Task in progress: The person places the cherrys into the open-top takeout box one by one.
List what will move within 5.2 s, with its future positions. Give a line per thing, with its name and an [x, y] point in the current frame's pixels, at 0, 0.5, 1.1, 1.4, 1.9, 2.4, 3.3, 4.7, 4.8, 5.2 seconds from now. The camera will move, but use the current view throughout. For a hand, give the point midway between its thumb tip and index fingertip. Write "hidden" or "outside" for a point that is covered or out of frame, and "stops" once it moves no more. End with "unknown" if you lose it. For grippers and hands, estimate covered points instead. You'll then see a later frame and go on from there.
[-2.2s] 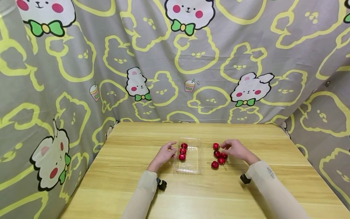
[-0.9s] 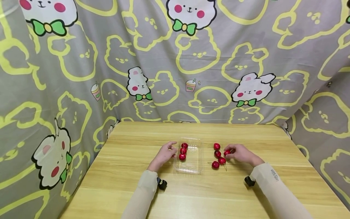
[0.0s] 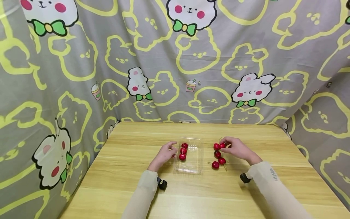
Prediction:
red cherry: [223, 146] [209, 148] [197, 152] [192, 156] [188, 160] [186, 162] [185, 163] [182, 164] stops
right hand: [221, 148] [208, 150] [196, 154] [191, 158] [187, 162] [184, 164] stops

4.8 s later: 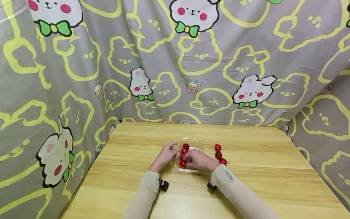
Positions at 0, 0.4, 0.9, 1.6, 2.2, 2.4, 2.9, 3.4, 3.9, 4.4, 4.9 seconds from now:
red cherry: [223, 162] [223, 162] [223, 162] [223, 162] [223, 162] [223, 162] [224, 162] [224, 162] [224, 157] [212, 148] [199, 145]
right hand: [185, 166] [185, 166] [192, 159] [215, 153] [222, 159] [222, 161] [223, 164] [223, 164] [223, 159] [211, 151] [197, 147]

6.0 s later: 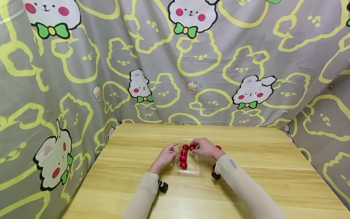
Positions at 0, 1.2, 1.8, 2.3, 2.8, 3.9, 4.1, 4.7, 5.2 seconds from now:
right hand: [191, 150] [192, 151] [191, 151] [191, 150] [192, 148] [217, 144] [217, 146] stops

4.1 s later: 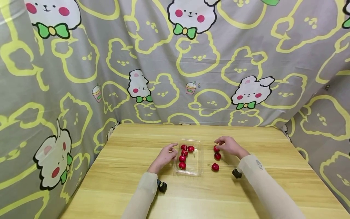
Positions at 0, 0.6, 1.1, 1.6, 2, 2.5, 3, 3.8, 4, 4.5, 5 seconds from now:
red cherry: [217, 148] [216, 148] [216, 148] [217, 143] [214, 140] [206, 142] [198, 146] [191, 151] [190, 152] stops
right hand: [216, 146] [216, 148] [216, 148] [217, 144] [213, 141] [206, 144] [197, 147] [190, 154] stops

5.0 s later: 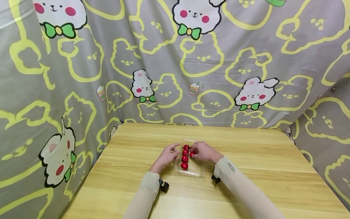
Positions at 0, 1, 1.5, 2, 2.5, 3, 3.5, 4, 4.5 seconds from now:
right hand: [192, 156] [191, 156] [192, 156] [196, 151] [209, 148] [218, 153] [219, 158] [220, 158] [218, 154]

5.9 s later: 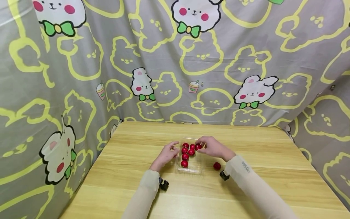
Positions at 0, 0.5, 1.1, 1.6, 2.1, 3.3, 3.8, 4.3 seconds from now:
dark red cherry: [199, 147] [195, 150] [193, 154] [192, 155] stops
right hand: [197, 149] [192, 152] [190, 156] [190, 157] [189, 159] [193, 155] [204, 151] [213, 157]

